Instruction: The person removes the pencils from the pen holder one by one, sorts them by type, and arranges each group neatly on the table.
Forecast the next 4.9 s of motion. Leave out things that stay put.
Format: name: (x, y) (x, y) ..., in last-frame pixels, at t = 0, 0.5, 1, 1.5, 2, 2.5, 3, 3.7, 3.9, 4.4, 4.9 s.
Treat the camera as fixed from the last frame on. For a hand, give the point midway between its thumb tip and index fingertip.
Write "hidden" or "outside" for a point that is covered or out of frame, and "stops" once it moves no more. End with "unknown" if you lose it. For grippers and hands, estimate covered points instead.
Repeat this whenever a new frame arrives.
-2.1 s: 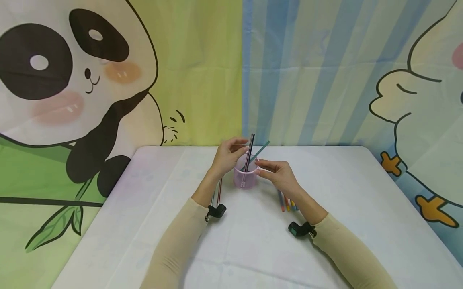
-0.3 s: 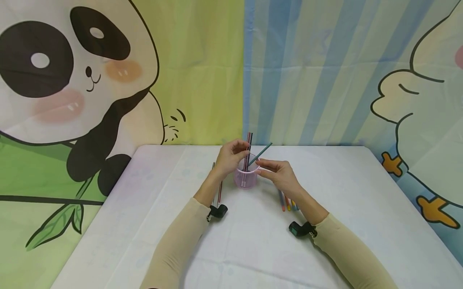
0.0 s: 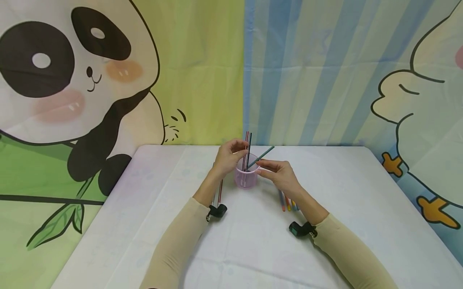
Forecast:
red striped pencil: (245, 157) (240, 148) (234, 136) (226, 139) (216, 145) (210, 149) (206, 159) (204, 168) (204, 172) (204, 180) (204, 181)
left hand: (246, 148) (241, 139) (232, 127) (224, 129) (214, 135) (209, 138) (208, 147) (207, 159) (207, 162) (207, 169) (207, 171)

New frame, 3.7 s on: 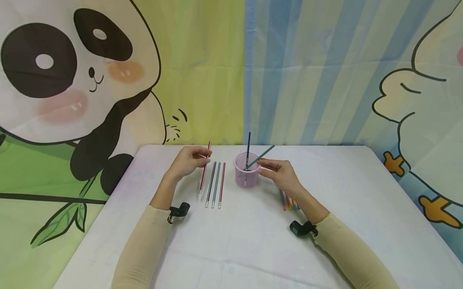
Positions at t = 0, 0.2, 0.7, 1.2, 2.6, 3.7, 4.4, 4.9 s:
red striped pencil: (205, 168) (205, 171) (204, 179) stops
left hand: (208, 158) (208, 162) (208, 168) (208, 171) (209, 173) (208, 171) (228, 149) (238, 146)

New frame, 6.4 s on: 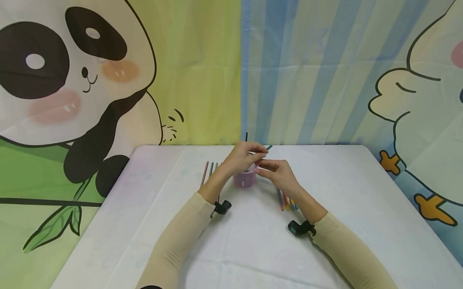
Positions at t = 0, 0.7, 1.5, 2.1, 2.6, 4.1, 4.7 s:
teal striped pencil: (255, 159) (254, 156) (255, 144) (239, 131) (214, 142) (195, 174) (196, 178)
left hand: (264, 155) (261, 148) (258, 132) (239, 119) (214, 127) (200, 159) (199, 162)

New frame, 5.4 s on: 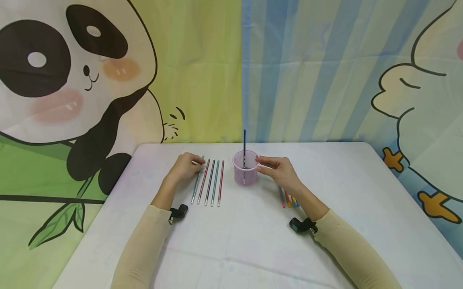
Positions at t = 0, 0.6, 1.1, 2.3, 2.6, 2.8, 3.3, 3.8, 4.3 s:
left hand: (201, 166) (202, 167) (201, 167) (232, 135) (241, 138) (245, 143) (246, 146) (245, 146) (242, 140)

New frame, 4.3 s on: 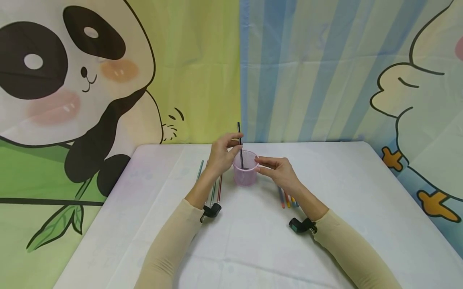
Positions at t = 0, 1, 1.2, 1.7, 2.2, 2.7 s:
dark blue pencil: (241, 149) (209, 134) (198, 136) (187, 161) (188, 176) (190, 181)
left hand: (241, 141) (207, 125) (197, 127) (189, 148) (191, 165) (193, 172)

